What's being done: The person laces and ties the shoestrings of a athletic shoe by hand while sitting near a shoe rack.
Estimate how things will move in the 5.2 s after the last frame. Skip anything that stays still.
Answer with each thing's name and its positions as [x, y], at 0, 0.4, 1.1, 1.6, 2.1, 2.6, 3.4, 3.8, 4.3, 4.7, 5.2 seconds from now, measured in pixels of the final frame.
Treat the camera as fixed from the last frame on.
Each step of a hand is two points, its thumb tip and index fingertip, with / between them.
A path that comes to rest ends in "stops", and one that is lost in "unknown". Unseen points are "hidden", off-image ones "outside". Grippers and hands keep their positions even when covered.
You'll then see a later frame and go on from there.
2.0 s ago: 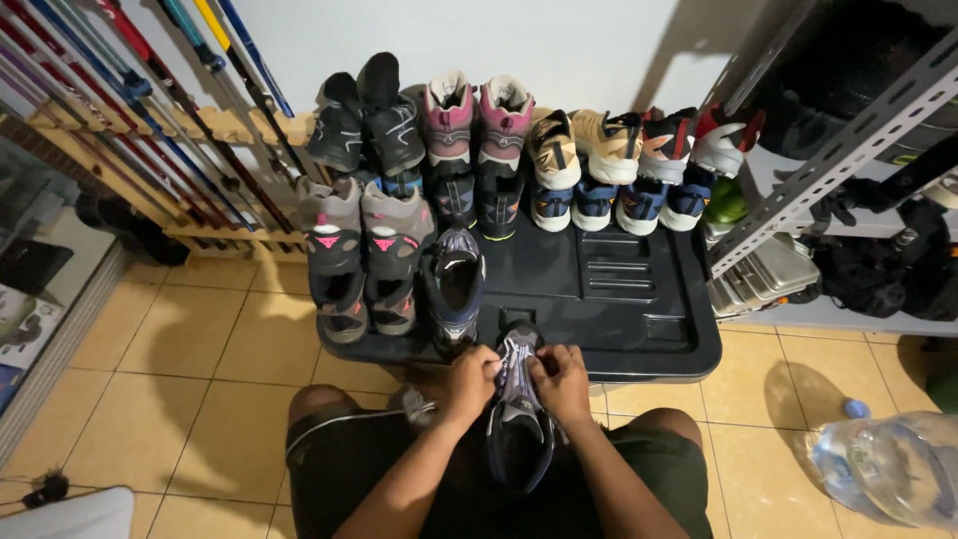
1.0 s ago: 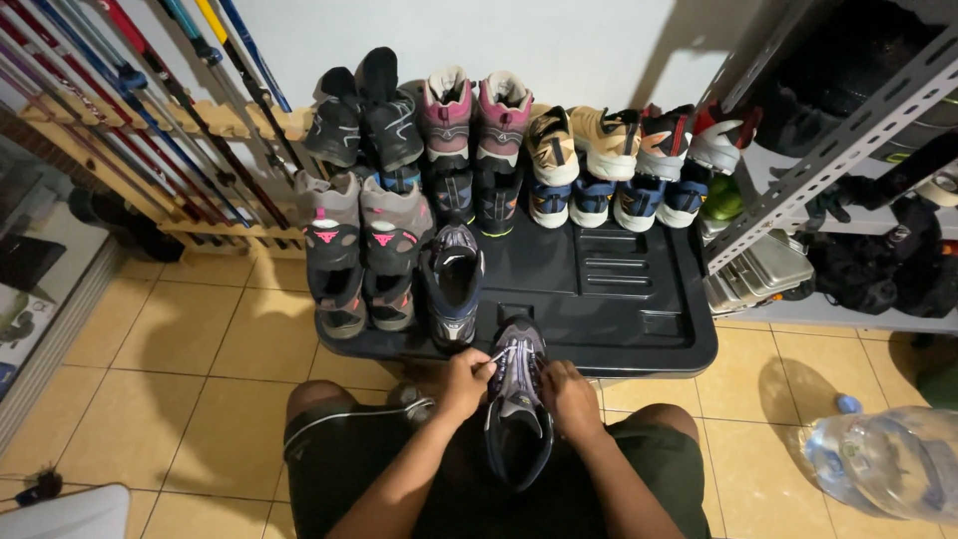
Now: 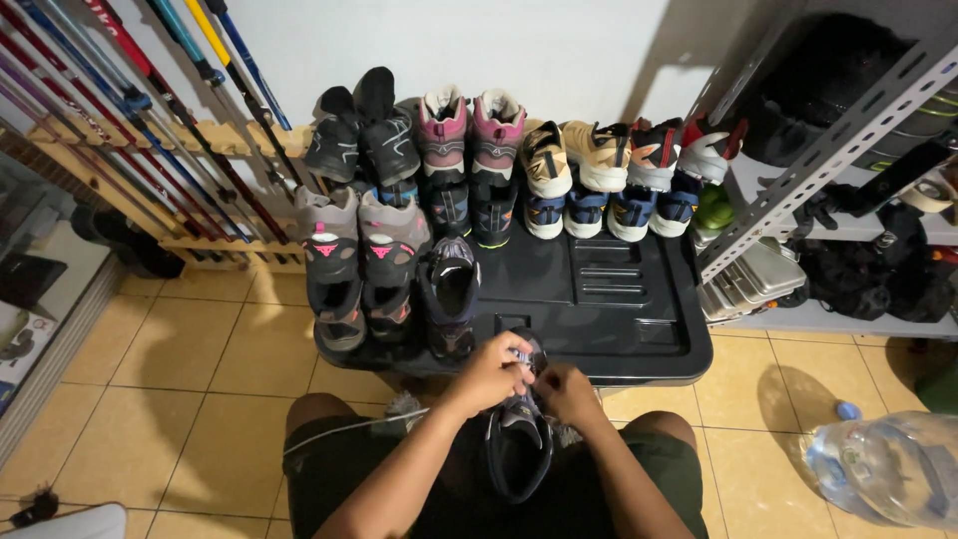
left hand: [521, 367]/[528, 351] [524, 374]/[521, 341] [527, 377]/[507, 343] [522, 363]/[510, 336] [336, 355]/[334, 349] [423, 362]/[412, 354] [504, 347]/[492, 309] [524, 370]/[532, 337] [525, 367]/[532, 336] [524, 369]/[532, 336] [521, 376]/[532, 337]
right hand: [533, 385]/[535, 382] [535, 382]/[531, 388] [543, 352]/[541, 362] [534, 358]/[532, 366] [716, 365]/[707, 374] [608, 385]/[605, 379] [583, 392]/[582, 393] [564, 360]/[557, 350] [550, 365]/[551, 361] stops

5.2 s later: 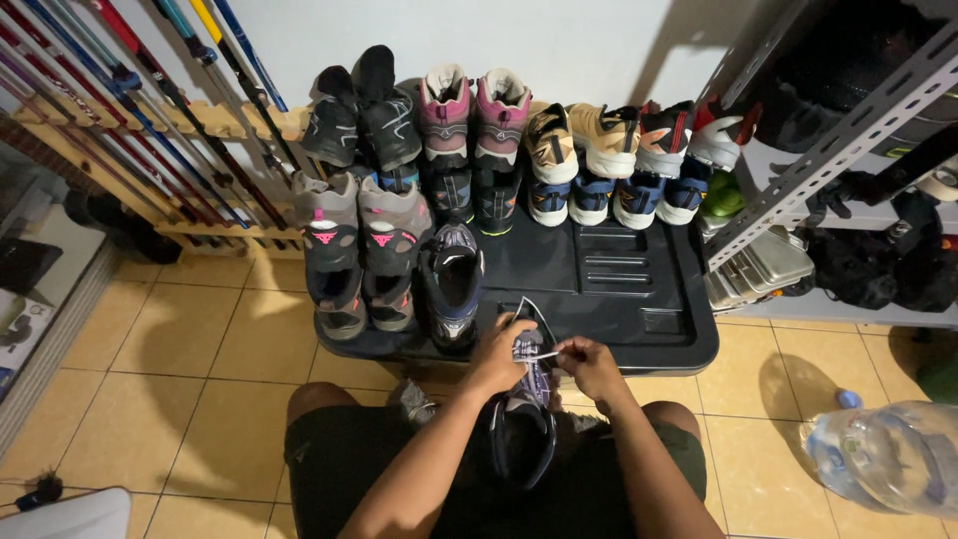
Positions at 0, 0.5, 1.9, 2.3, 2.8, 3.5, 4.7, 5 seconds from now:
right hand: [553, 358]/[551, 350] [545, 359]/[555, 346] [541, 359]/[547, 343] [541, 355]/[539, 345] [546, 352]/[548, 340] [539, 354]/[545, 342] [537, 372]/[537, 357] [539, 372]/[537, 358]

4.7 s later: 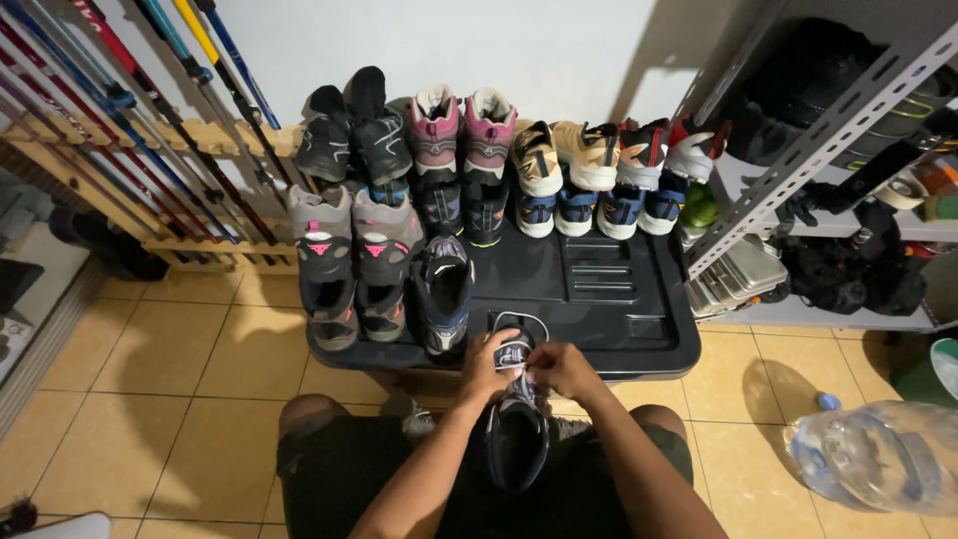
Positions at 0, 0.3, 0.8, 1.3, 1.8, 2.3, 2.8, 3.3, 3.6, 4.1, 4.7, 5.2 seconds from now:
pale lavender shoelace: [513, 356] [511, 357] [512, 357] [513, 352] [513, 355] [521, 364] [530, 367] [528, 368] [519, 373] [518, 373] [529, 367] [535, 372]
left hand: [519, 372]/[516, 330] [519, 373]/[516, 331] [509, 369]/[515, 328] [505, 370]/[516, 328] [514, 372]/[515, 330] [516, 372]/[516, 332] [522, 369]/[499, 322] [512, 335]/[502, 308] [503, 326]/[486, 289] [504, 325]/[483, 294] [536, 320]/[536, 288] [517, 379]/[514, 366]
right hand: [526, 380]/[525, 366] [528, 381]/[526, 367] [518, 376]/[527, 365] [512, 370]/[535, 347] [528, 378]/[530, 358] [580, 410]/[569, 398] [810, 524]/[803, 524] [547, 404]/[548, 395] [541, 403]/[543, 408] [540, 402]/[538, 398] [539, 404]/[537, 400] [611, 436]/[605, 431]

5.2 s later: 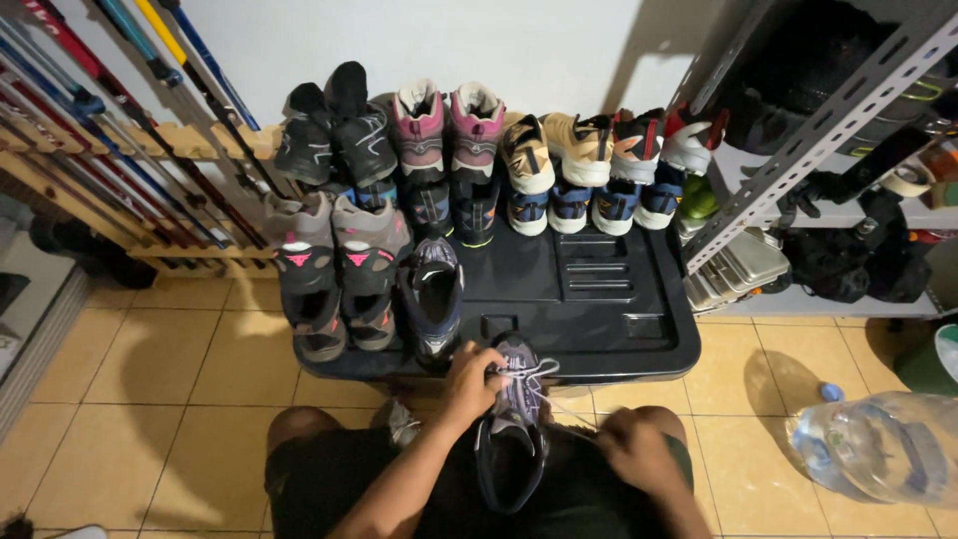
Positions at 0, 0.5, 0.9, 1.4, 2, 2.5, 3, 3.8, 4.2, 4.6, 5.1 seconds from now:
pale lavender shoelace: [524, 373] [525, 374] [511, 376] [511, 377] [510, 375] [515, 384] [510, 369] [504, 387] [495, 384] [493, 386] [488, 389]
left hand: [506, 380]/[502, 367] [500, 367]/[495, 367] [487, 372]/[488, 371] [482, 370]/[482, 365] [487, 367]/[491, 362] [518, 366]/[519, 348] [471, 368]/[478, 360] [505, 371]/[501, 364] [503, 394]/[481, 378] [497, 391]/[485, 379] [496, 392]/[489, 383]
right hand: [602, 436]/[596, 431] [714, 480]/[728, 478] [534, 391]/[532, 386] [542, 393]/[547, 405] [529, 380]/[529, 387] [511, 386]/[511, 359] [589, 363]/[585, 365] [503, 372]/[498, 364] [504, 369]/[504, 374] [494, 371]/[492, 374] [495, 370]/[493, 369]

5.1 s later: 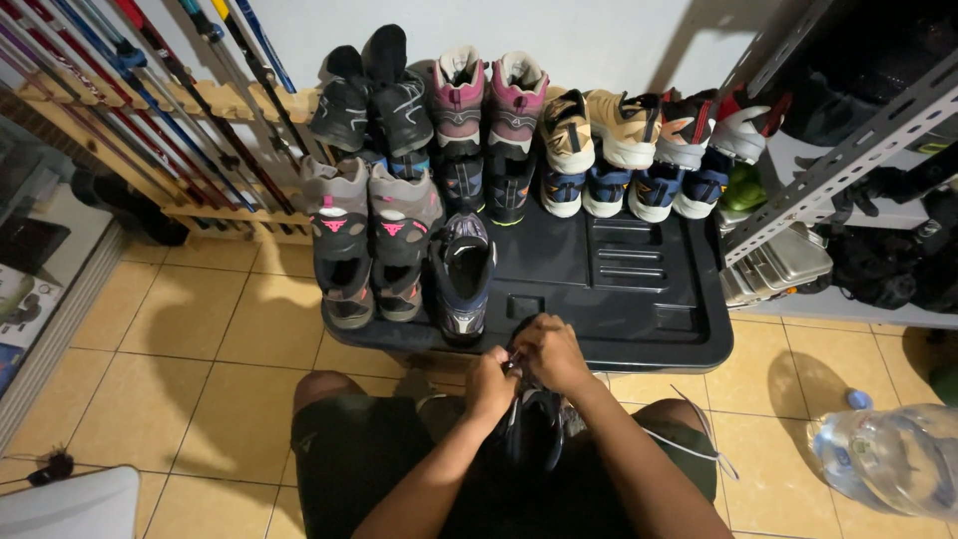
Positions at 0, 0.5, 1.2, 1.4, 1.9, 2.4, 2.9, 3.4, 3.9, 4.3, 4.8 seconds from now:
pale lavender shoelace: [512, 365] [516, 368] [517, 373] [514, 372] [526, 353] [529, 355] [531, 360] [536, 361] [552, 358] [541, 340] [551, 352]
left hand: [519, 369]/[512, 360] [517, 370]/[511, 361] [516, 370]/[502, 366] [513, 371]/[501, 360] [445, 351]/[456, 348] [353, 384]/[342, 364] [504, 360]/[500, 363] [506, 346]/[498, 345] [556, 348]/[553, 351] [536, 324]/[537, 327] [321, 354]/[325, 350]
right hand: [520, 348]/[518, 346] [525, 360]/[522, 354] [508, 360]/[509, 358] [498, 366]/[498, 367] [558, 337]/[550, 328] [562, 384]/[569, 402] [575, 383]/[570, 390] [581, 370]/[572, 383] [563, 348]/[567, 344] [535, 366]/[539, 363] [685, 340]/[677, 342]

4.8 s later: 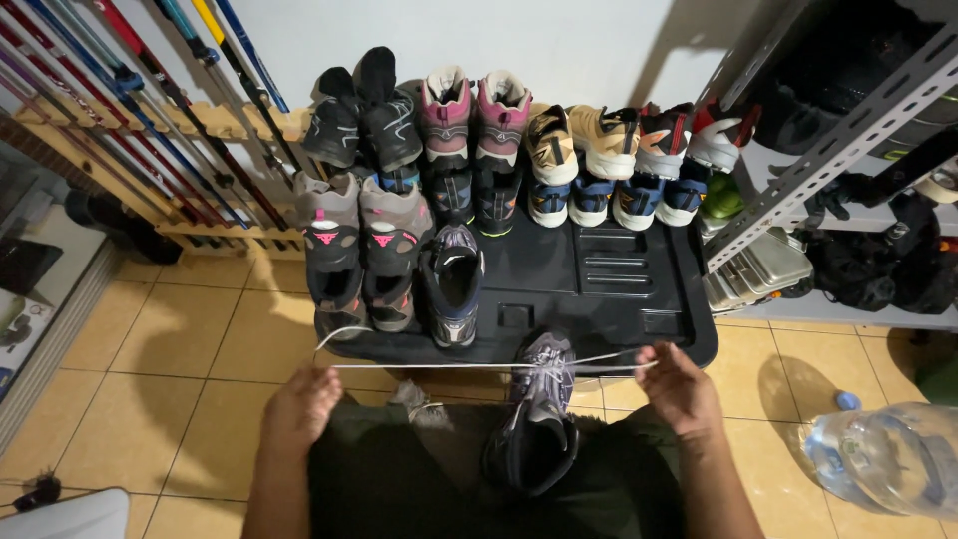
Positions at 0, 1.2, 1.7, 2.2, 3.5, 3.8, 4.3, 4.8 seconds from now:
pale lavender shoelace: [542, 364] [544, 365] [552, 366] stops
left hand: [315, 372]/[318, 367] [514, 349]/[493, 308] [548, 398]/[554, 400] [548, 385]/[549, 373] [553, 380]/[543, 374] [552, 379]/[541, 374] stops
right hand: [670, 349]/[663, 350] [601, 395]/[601, 393] [567, 379]/[574, 370] [560, 381]/[573, 375] [559, 387]/[566, 377] [561, 391]/[564, 378] [555, 399]/[561, 380] [559, 395]/[576, 369]

